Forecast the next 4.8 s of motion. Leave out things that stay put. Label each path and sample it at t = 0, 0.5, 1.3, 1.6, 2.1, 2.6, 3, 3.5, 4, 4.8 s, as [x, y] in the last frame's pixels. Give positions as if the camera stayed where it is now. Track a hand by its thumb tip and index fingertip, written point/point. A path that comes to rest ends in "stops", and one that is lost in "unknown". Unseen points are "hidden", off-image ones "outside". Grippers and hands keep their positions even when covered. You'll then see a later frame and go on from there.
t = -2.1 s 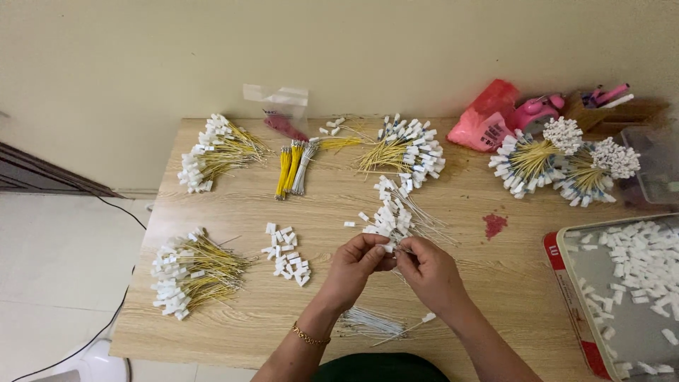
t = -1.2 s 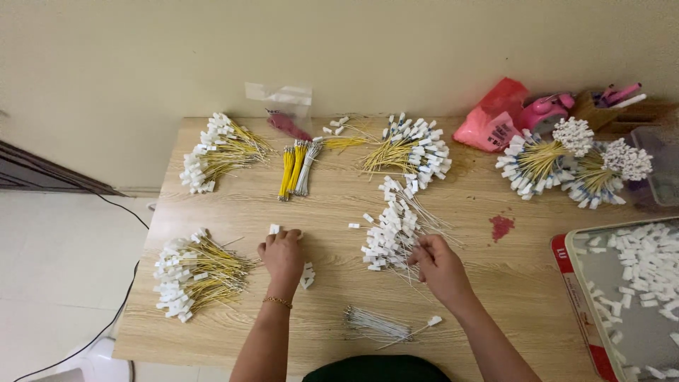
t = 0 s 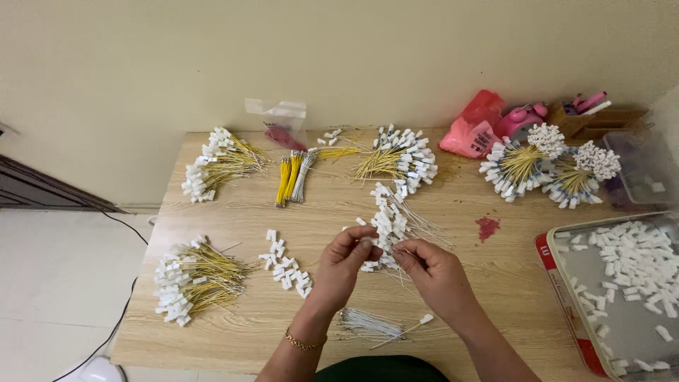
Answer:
white plastic connector: [371, 242] [378, 247] [375, 249] [378, 255] [380, 252] hidden hidden hidden hidden hidden
white plastic connector: hidden hidden hidden hidden hidden hidden [272, 243] [327, 235] [370, 251] [373, 256]
left hand: [369, 243]/[376, 232] [376, 252]/[379, 237] [374, 254]/[378, 242] [377, 260]/[384, 249] [379, 256]/[383, 244] [321, 235]/[317, 222] [269, 242]/[268, 239] [319, 233]/[329, 227] [354, 242]/[374, 244] [358, 244]/[375, 248]

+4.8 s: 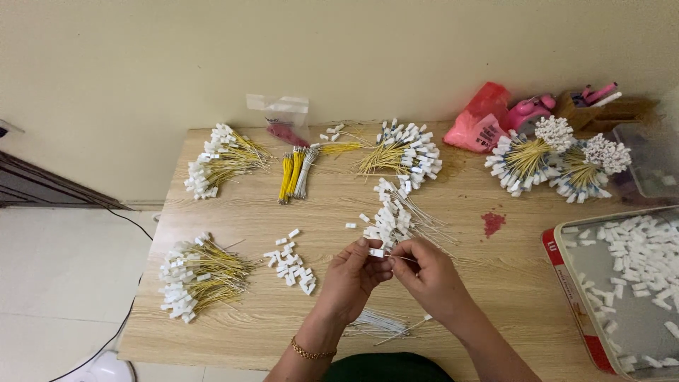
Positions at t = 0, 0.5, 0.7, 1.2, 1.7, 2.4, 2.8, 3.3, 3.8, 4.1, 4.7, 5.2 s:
white wire with connector: [411, 329] [411, 329] [411, 329] [409, 320] [430, 311] [386, 277] hidden hidden hidden hidden hidden hidden
bunch of white wires: hidden hidden hidden hidden hidden hidden [367, 322] [380, 299] [382, 297] [382, 289] [391, 272] [391, 271]
white plastic connector: [377, 253] [382, 260] [373, 272] [369, 288] [369, 288] [369, 288] [369, 288] [369, 288] [369, 288] [369, 288] [369, 288] hidden
white plastic connector: hidden hidden hidden hidden [321, 260] [324, 275] [326, 283] [333, 288] [345, 293] [350, 297] [358, 284] [373, 272]
left hand: [361, 241]/[379, 245] [369, 247]/[384, 252] [354, 245]/[356, 244] [299, 241]/[299, 238] [326, 261]/[324, 255] [324, 291]/[325, 286] [327, 290]/[328, 287] [334, 295]/[334, 285] [346, 300]/[347, 290] [351, 304]/[351, 294] [352, 287]/[359, 280] [368, 275]/[373, 269]
right hand: [393, 262]/[395, 254] [393, 266]/[397, 263] [387, 263]/[390, 258] [413, 314]/[415, 307] [428, 321]/[432, 314] [379, 285]/[377, 279] [373, 333]/[377, 317] [382, 303]/[382, 299] [375, 308]/[378, 306] [378, 294]/[374, 299] [389, 281]/[383, 281] [389, 281]/[389, 288]

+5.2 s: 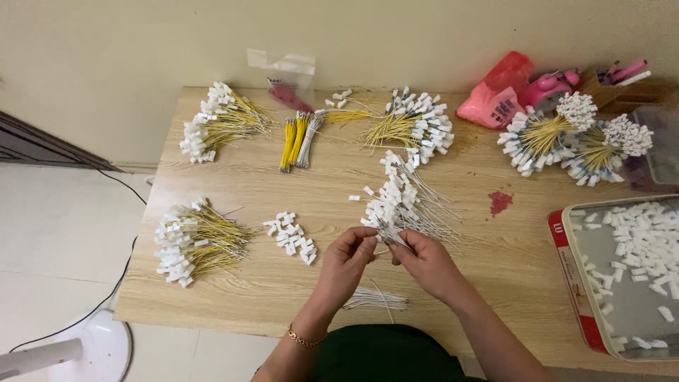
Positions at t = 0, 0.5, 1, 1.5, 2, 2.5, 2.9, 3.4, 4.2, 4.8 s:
bunch of white wires: [396, 237] [400, 237] [406, 235] [406, 234] [406, 237] [400, 240] [399, 245] [388, 245] [408, 219] [408, 230]
white plastic connector: [377, 237] [379, 236] [381, 232] [382, 239] [380, 240] [382, 244] [384, 246] [375, 245] [368, 254] hidden
white plastic connector: hidden hidden hidden hidden hidden hidden hidden hidden [331, 225] [386, 227]
left hand: [372, 239]/[377, 234] [375, 240]/[377, 242] [374, 238]/[378, 233] [369, 238]/[378, 233] [367, 234]/[376, 237] [369, 236]/[378, 241] [373, 239]/[378, 245] [367, 243]/[372, 246] [329, 231]/[329, 225] [383, 231]/[388, 231]
right hand: [393, 246]/[393, 253] [398, 247]/[398, 250] [397, 246]/[396, 241] [399, 247]/[399, 240] [399, 248]/[402, 234] [393, 253]/[397, 242] [394, 253]/[397, 248] [388, 255]/[391, 249] [407, 228]/[404, 227] [401, 238]/[403, 236]

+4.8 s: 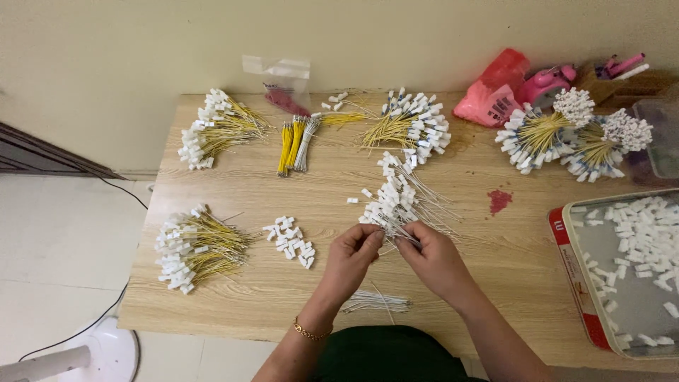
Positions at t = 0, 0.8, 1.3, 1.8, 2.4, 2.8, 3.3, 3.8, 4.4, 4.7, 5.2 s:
bunch of white wires: [404, 233] [403, 233] [408, 233] [401, 240] [397, 239] [398, 240] [447, 217] [397, 260] [412, 251] [396, 247] [393, 229]
white plastic connector: hidden hidden hidden hidden hidden hidden hidden hidden [308, 253] [310, 252] [333, 245]
left hand: [379, 235]/[384, 236] [377, 236]/[382, 240] [369, 232]/[378, 234] [371, 234]/[377, 236] [375, 236]/[382, 241] [377, 239]/[382, 243] [376, 227]/[363, 212] [383, 243]/[385, 233] [314, 262]/[306, 256] [312, 260]/[308, 254] [324, 244]/[331, 234]
right hand: [397, 243]/[399, 240] [396, 242]/[392, 243] [398, 244]/[398, 238] [394, 250]/[394, 238] [392, 247]/[394, 244] [391, 246]/[394, 245] [444, 222]/[439, 223] [404, 268]/[402, 267] [402, 263]/[400, 262] [387, 252]/[392, 262] [383, 235]/[386, 240]

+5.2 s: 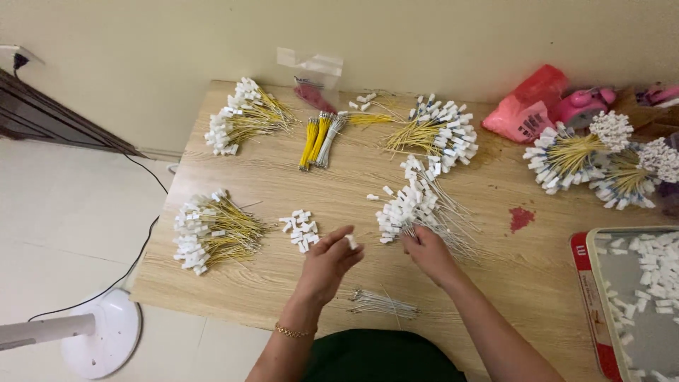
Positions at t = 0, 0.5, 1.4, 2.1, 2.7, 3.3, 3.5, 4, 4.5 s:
bunch of white wires: [412, 231] [423, 239] [422, 238] [413, 245] [415, 234] [423, 235] [420, 240] [424, 246] [422, 248]
white plastic connector: [351, 241] [390, 234] [391, 237] [395, 244] [394, 248] stops
white plastic connector: hidden hidden hidden hidden [312, 253] [347, 233] [382, 234] [396, 242] [397, 243]
left hand: [343, 240]/[350, 230] [380, 232]/[382, 223] [388, 240]/[388, 228] [391, 245]/[391, 236] [322, 256]/[308, 248] [348, 238]/[348, 231] [380, 240]/[382, 229] [386, 241]/[396, 237] [386, 242]/[395, 237]
right hand: [401, 237]/[404, 242] [411, 247]/[409, 242] [413, 246]/[412, 242] [405, 250]/[411, 247] [411, 236]/[410, 237] [415, 244]/[413, 246] [411, 248]/[411, 252] [412, 255]/[416, 255] [411, 256]/[420, 259]

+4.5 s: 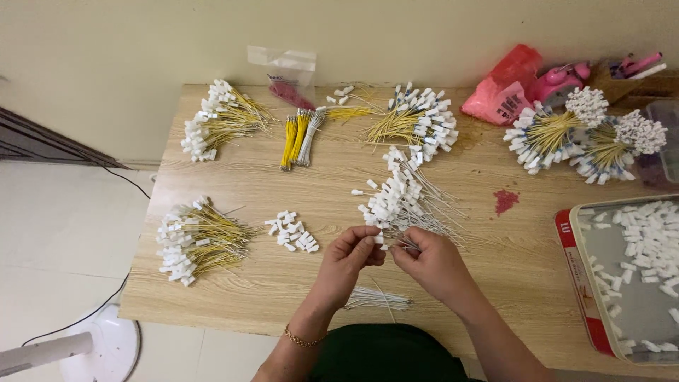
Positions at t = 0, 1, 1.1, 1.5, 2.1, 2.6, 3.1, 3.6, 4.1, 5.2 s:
bunch of white wires: [404, 242] [394, 246] [394, 247] [392, 252] [399, 233] [414, 221] [416, 225] [402, 234] stops
white plastic connector: [379, 239] [380, 248] [380, 248] [379, 255] [387, 245] [387, 245] [387, 245] hidden hidden hidden
white plastic connector: hidden hidden hidden hidden [306, 239] [304, 237] [314, 242] [347, 241] [387, 239] [384, 236]
left hand: [369, 239]/[378, 233] [369, 244]/[379, 240] [370, 243]/[379, 240] [370, 252]/[377, 250] [312, 255]/[314, 249] [316, 250]/[315, 246] [321, 239]/[318, 234] [386, 236]/[389, 238] [383, 234]/[388, 236] [374, 230]/[375, 229]
right hand: [393, 251]/[404, 253] [390, 255]/[394, 250] [389, 255]/[393, 249] [389, 258]/[393, 258] [400, 236]/[396, 231] [409, 226]/[405, 230] [407, 231]/[408, 232] [393, 243]/[396, 245] [400, 238]/[398, 240] [392, 240]/[396, 241]

